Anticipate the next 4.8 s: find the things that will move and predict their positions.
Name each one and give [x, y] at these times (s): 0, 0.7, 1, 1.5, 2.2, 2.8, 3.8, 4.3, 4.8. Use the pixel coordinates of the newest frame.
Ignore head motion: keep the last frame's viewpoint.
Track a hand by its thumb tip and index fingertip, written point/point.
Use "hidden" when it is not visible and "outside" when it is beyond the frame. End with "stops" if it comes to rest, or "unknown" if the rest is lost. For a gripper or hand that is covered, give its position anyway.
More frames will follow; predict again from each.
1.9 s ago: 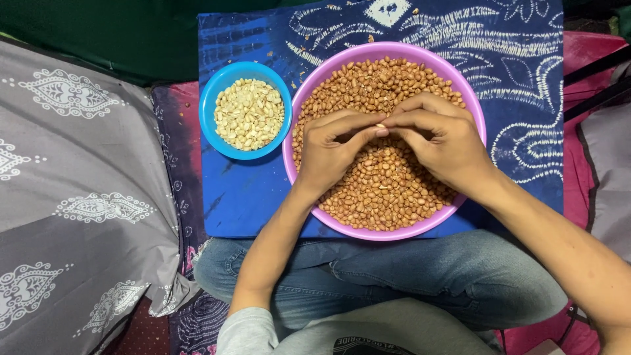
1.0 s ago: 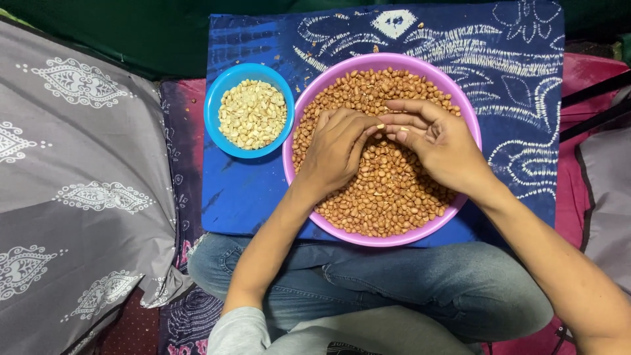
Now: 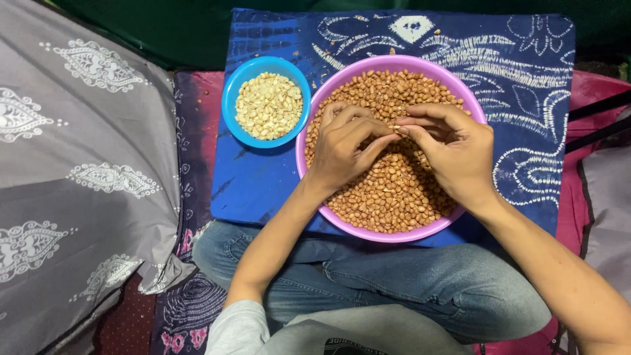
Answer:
peanut: [397, 128] [346, 135] [333, 131] [314, 124] [366, 116] [419, 107] [411, 115] stops
left hand: [394, 135]/[388, 133] [334, 144]/[340, 135] [271, 123]/[272, 117] [298, 126]/[288, 107] [419, 120]/[428, 105] [411, 112]/[418, 102] [398, 119]/[408, 112] [401, 120]/[408, 114] [401, 125]/[409, 120]
right hand: [403, 125]/[411, 105] [350, 137]/[353, 115] [288, 119]/[282, 99] [311, 110]/[303, 94] [428, 126]/[444, 84] [425, 116]/[455, 71] [419, 124]/[443, 79] [420, 126]/[438, 84] [426, 117]/[419, 108]

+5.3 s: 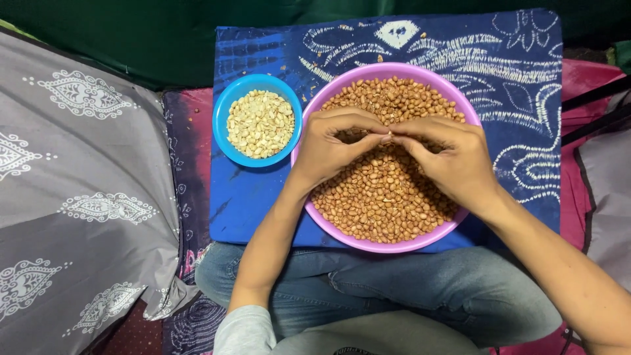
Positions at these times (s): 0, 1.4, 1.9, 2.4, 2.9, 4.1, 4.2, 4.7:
left hand: [385, 138]/[386, 132] [257, 131]/[258, 112] [322, 141]/[325, 127] [354, 141]/[360, 127] [351, 152]/[359, 135] [364, 144]/[361, 119] [370, 145]/[369, 129] [343, 119]/[350, 106]
right hand: [401, 139]/[394, 133] [301, 153]/[291, 147] [371, 128]/[351, 110] [375, 135]/[361, 115] [396, 147]/[374, 116] [372, 143]/[376, 99] [374, 144]/[378, 101] [369, 151]/[347, 109]

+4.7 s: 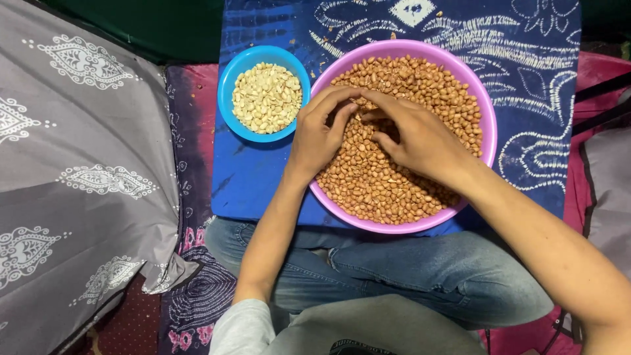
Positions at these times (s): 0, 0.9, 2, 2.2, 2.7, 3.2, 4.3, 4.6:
peanut: hidden hidden hidden hidden hidden [399, 110] [392, 130] [393, 127]
left hand: [354, 102]/[363, 88] [337, 123]/[362, 108] [358, 140]/[371, 127] [360, 139]/[373, 126] [395, 157]/[394, 143] [395, 114]/[387, 87] [387, 132]/[388, 101] [386, 125]/[385, 99]
right hand: [379, 137]/[359, 92] [394, 129]/[370, 93] [401, 126]/[383, 89] [402, 127]/[387, 86] [426, 125]/[404, 81] [401, 131]/[413, 70] [402, 134]/[411, 83] [404, 131]/[404, 87]

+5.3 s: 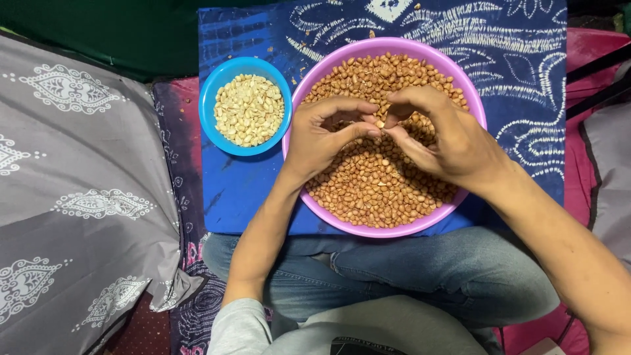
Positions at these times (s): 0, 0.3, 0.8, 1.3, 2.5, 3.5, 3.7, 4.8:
peanut: [380, 124] [376, 125] [376, 126] [373, 132] [374, 137] [373, 127] [376, 125] [380, 118]
left hand: [372, 132]/[372, 109] [375, 137]/[376, 109] [374, 134]/[372, 117] [374, 142]/[369, 133] [372, 147]/[369, 134] [370, 140]/[369, 124] [372, 138]/[373, 122] [375, 122]/[379, 115]
right hand: [393, 129]/[398, 94] [390, 131]/[394, 88] [391, 126]/[400, 72] [385, 137]/[383, 96] [386, 143]/[381, 108] [393, 141]/[390, 114] [385, 140]/[387, 110] [387, 117]/[396, 78]

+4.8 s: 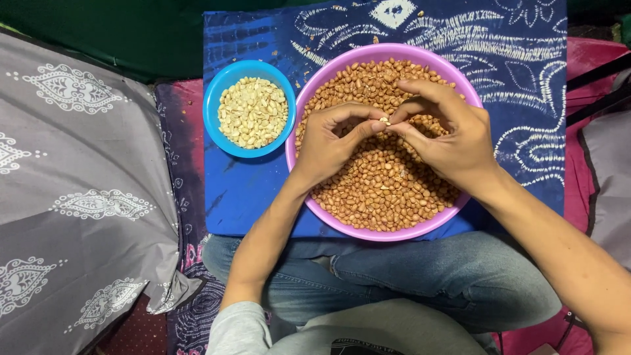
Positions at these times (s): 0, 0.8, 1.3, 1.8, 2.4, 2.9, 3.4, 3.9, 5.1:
peanut: [385, 120] [384, 122] [385, 119] [384, 124] [383, 119] [286, 128] [257, 119] [363, 124] [375, 135]
left hand: [380, 125]/[383, 117] [387, 134]/[386, 118] [383, 125]/[382, 108] [381, 131]/[378, 121] [367, 124]/[375, 117] [276, 128]/[270, 120] [255, 125]/[254, 114] [357, 131]/[360, 121] [360, 142]/[361, 137]
right hand: [391, 119]/[401, 82] [394, 122]/[395, 104] [397, 124]/[394, 116] [405, 123]/[406, 110] [384, 126]/[394, 117] [287, 132]/[293, 128] [265, 125]/[261, 116] [376, 128]/[378, 117] [390, 137]/[385, 121]

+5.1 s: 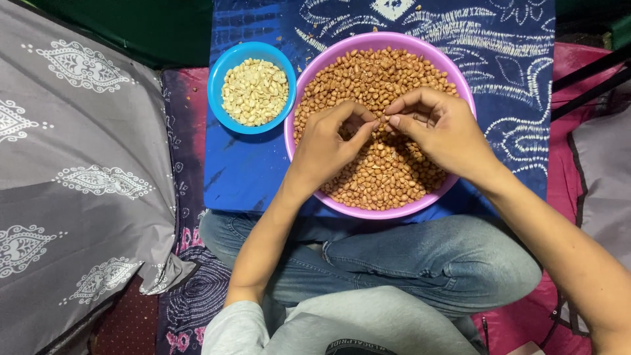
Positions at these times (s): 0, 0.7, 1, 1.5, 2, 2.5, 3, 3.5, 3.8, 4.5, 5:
peanut: [384, 118] [374, 106] [386, 104] [387, 106] [389, 103] [378, 110] [376, 109] [376, 108] [378, 112] [378, 111] [373, 111]
left hand: [369, 125]/[370, 119] [367, 107]/[371, 97] [368, 105]/[379, 98] [377, 106]/[386, 94] [377, 104]/[385, 102] [368, 111]/[373, 106] [364, 115]/[370, 104] [370, 116]/[371, 105] [367, 114]/[375, 98] [364, 116]/[374, 115] [367, 112]/[371, 105]
right hand: [397, 121]/[394, 106] [402, 110]/[395, 94] [390, 118]/[388, 99] [389, 109]/[391, 101] [390, 106]/[392, 103] [384, 111]/[387, 112] [383, 110]/[386, 111] [383, 109]/[387, 108] [382, 116]/[388, 108] [384, 114]/[388, 110] [386, 114]/[384, 95]

